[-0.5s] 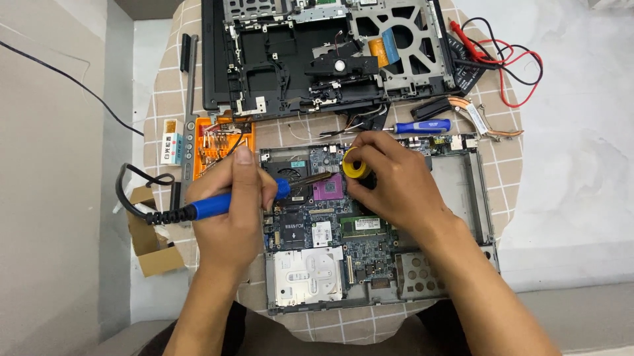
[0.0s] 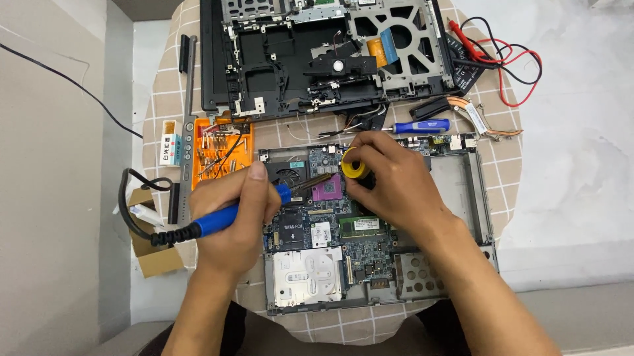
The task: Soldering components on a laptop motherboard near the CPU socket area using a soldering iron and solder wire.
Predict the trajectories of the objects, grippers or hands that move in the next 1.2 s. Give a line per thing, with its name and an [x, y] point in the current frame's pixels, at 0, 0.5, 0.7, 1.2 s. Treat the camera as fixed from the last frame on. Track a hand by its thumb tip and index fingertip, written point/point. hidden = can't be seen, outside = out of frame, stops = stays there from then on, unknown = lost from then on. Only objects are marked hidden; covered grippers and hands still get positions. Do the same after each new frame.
left hand: [258, 161]/[274, 223] [224, 153]/[251, 214] [230, 152]/[252, 213] [234, 159]/[251, 211]

